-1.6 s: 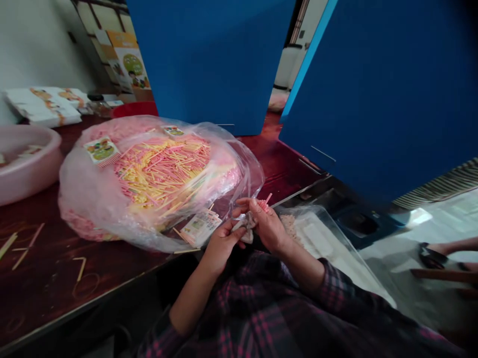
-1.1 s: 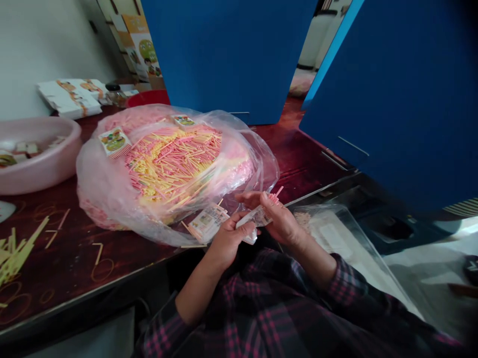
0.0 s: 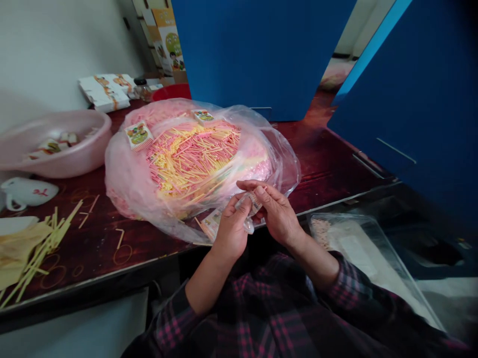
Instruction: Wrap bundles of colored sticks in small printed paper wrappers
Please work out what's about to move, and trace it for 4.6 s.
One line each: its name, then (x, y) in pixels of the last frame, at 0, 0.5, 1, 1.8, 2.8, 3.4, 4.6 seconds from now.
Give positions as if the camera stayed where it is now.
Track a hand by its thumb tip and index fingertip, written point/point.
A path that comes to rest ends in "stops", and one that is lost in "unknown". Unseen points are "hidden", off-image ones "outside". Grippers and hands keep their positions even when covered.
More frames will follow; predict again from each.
small printed wrapper: (249, 210) (237, 206) (239, 200) (261, 210) (276, 207) (307, 189) (302, 189)
bundle of pink sticks: (257, 199) (247, 190) (245, 187) hidden hidden hidden hidden
left hand: (253, 198)/(252, 197) (231, 190)/(234, 193) (239, 198)/(237, 196) (245, 206)/(248, 209) (253, 202)/(253, 202) (221, 218)/(224, 218) (217, 207)/(202, 187)
right hand: (257, 186)/(244, 183) (249, 196)/(248, 178) (253, 193)/(252, 177) (256, 214)/(255, 209) (277, 198)/(274, 198) (297, 179)/(295, 171) (231, 205)/(232, 205)

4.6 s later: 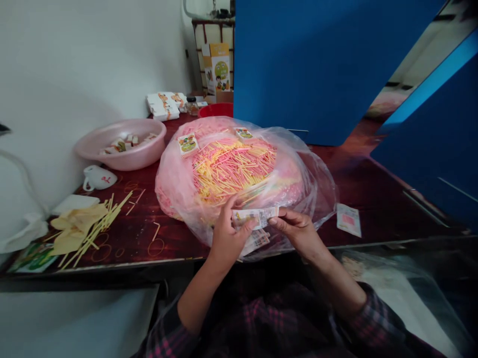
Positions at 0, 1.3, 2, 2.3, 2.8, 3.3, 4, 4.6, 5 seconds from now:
small printed wrapper: (255, 217) (216, 214) (212, 212) (214, 205) (224, 202) (235, 207) (252, 212) (274, 228) (288, 223)
bundle of pink sticks: hidden hidden hidden (226, 162) (234, 165) (258, 170) (282, 196) (309, 203) (332, 207)
left hand: (252, 220)/(239, 198) (206, 216)/(210, 217) (201, 214)/(204, 217) (206, 210)/(208, 212) (216, 206)/(215, 210) (226, 209)/(226, 213) (240, 211)/(242, 216) (263, 218)/(266, 222) (282, 218)/(279, 217)
right hand: (268, 221)/(266, 221) (221, 173)/(224, 165) (222, 164)/(225, 167) (226, 154)/(224, 164) (232, 162)/(232, 169) (255, 160)/(253, 163) (284, 191)/(278, 191) (310, 200)/(300, 200) (335, 204)/(316, 205)

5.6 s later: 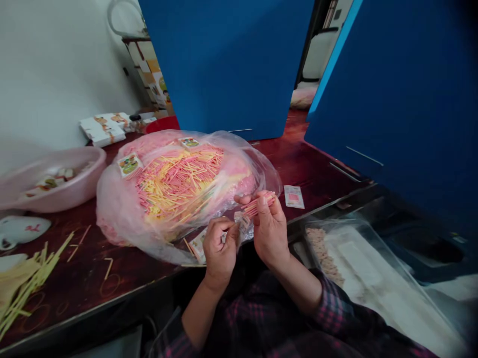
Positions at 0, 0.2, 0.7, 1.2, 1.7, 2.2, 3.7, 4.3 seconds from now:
small printed wrapper: (243, 226) (241, 226) (239, 228) (238, 227) (238, 223) (233, 210) (288, 198) (288, 198)
bundle of pink sticks: (258, 204) (253, 206) (250, 209) (248, 212) (241, 209) hidden hidden hidden
left hand: (236, 224)/(236, 229) (233, 223)/(234, 228) (232, 224)/(234, 227) (232, 223)/(233, 227) (234, 222)/(235, 226) (224, 216)/(224, 215) (205, 231)/(209, 233) (208, 227)/(199, 212)
right hand: (261, 197)/(257, 199) (257, 201)/(253, 204) (252, 209)/(246, 211) (249, 210)/(243, 213) (240, 209)/(236, 199) (229, 215)/(226, 215) (237, 220)/(229, 220) (214, 220)/(215, 223)

